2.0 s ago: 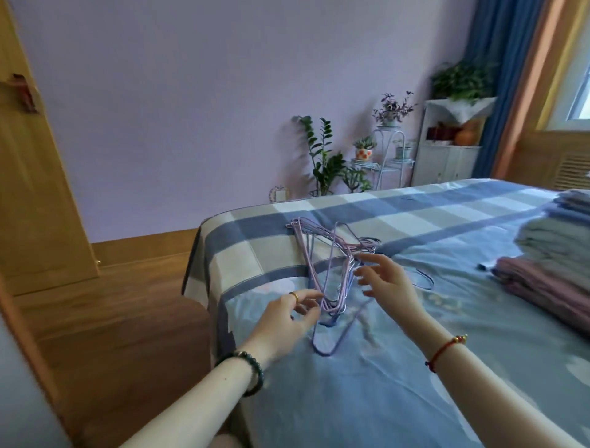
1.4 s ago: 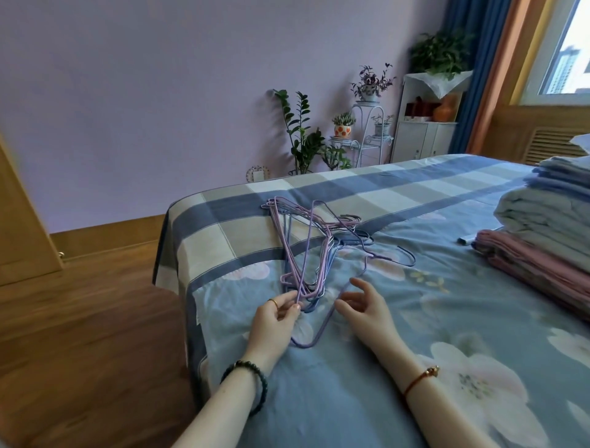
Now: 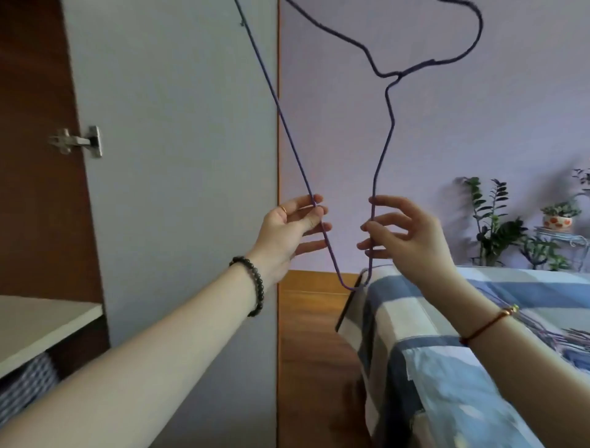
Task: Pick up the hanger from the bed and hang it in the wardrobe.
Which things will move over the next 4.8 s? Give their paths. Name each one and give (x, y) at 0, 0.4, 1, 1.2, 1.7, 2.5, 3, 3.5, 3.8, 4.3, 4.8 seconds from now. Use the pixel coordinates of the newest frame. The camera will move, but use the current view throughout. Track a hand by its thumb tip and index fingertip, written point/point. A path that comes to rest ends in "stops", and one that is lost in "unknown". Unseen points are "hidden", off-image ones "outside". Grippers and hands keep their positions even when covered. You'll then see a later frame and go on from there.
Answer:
purple hanger: (336, 115) (80, 69) outside outside hidden hidden hidden hidden hidden hidden hidden
left hand: (323, 209)/(325, 199) (121, 164)/(115, 150) outside outside outside unknown
right hand: (366, 222)/(366, 198) (182, 186)/(168, 171) outside outside outside unknown

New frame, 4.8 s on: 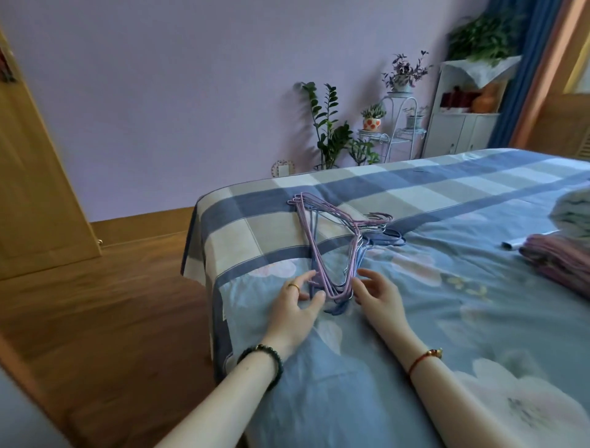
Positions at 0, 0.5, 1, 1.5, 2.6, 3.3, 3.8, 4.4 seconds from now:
pink hanger with small hooks: (332, 244) (332, 242) (323, 224) (254, 178) hidden hidden hidden hidden
left hand: (323, 292)/(317, 270) (337, 287)/(328, 279) (330, 299)/(318, 279) (271, 261)/(281, 254) unknown
right hand: (349, 281)/(351, 274) (345, 292)/(345, 288) (343, 301)/(341, 286) (321, 297)/(319, 284) unknown

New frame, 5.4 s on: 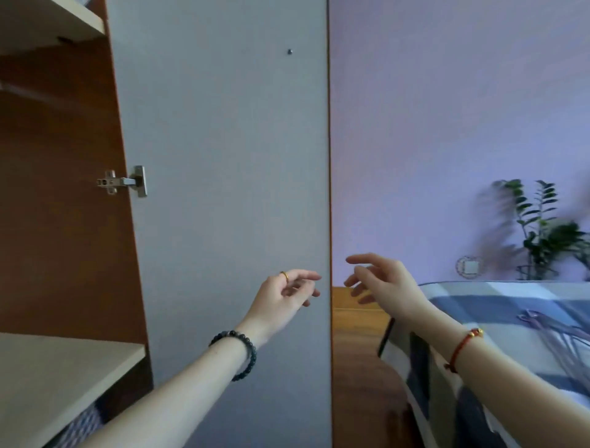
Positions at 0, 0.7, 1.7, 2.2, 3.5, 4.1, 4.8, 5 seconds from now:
thin blue wire hanger: hidden hidden outside outside (241, 206) outside hidden hidden
left hand: (313, 283)/(323, 281) outside outside outside (239, 251)/(236, 237) outside unknown
right hand: (355, 266)/(343, 260) outside outside outside (317, 290)/(306, 257) outside unknown

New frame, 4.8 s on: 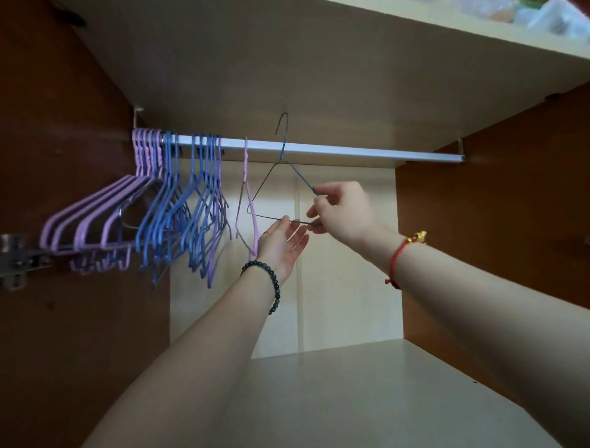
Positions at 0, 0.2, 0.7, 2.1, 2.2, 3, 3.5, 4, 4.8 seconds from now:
thin blue wire hanger: (284, 194) (266, 207) (261, 216) stops
left hand: (288, 219)/(294, 220) (276, 228)/(282, 230) (308, 260)/(313, 257) unknown
right hand: (321, 199)/(309, 201) (300, 203)/(291, 212) (336, 226)/(325, 236) unknown

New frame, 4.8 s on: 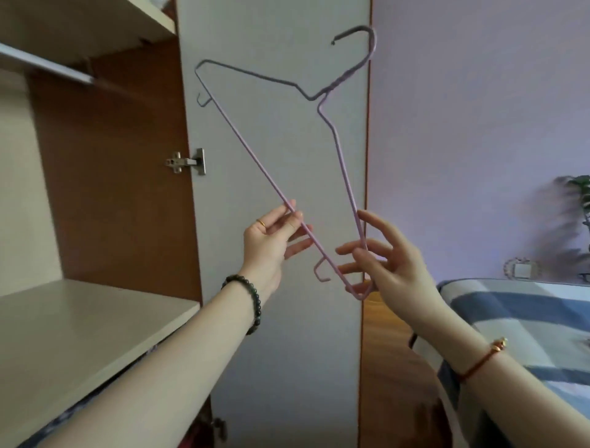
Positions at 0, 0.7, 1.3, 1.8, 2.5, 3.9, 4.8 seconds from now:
pink hanger with small hooks: (300, 162) outside outside outside outside stops
left hand: (302, 216)/(300, 202) outside outside outside (154, 180)/(167, 177) outside outside
right hand: (354, 247)/(353, 211) (7, 141)/outside outside outside (210, 169)/(200, 167) outside outside

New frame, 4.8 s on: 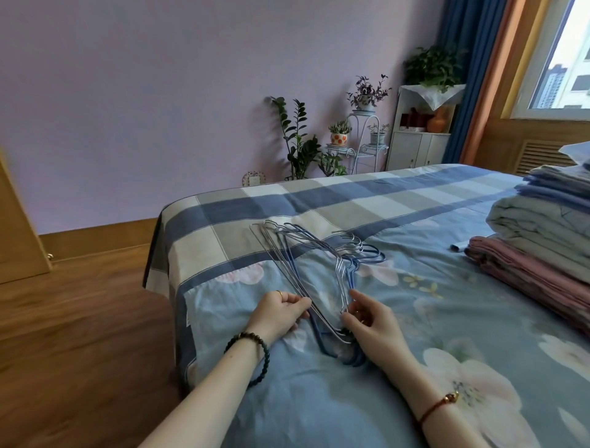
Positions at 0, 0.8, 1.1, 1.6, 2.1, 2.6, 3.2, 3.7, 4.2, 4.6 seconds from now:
silver metal hanger: (312, 275) (212, 175) outside hidden hidden hidden hidden hidden hidden hidden
left hand: (310, 297)/(308, 307) (223, 255)/(224, 248) outside unknown
right hand: (340, 314)/(344, 288) (268, 278)/(265, 252) (60, 236)/(43, 186) unknown

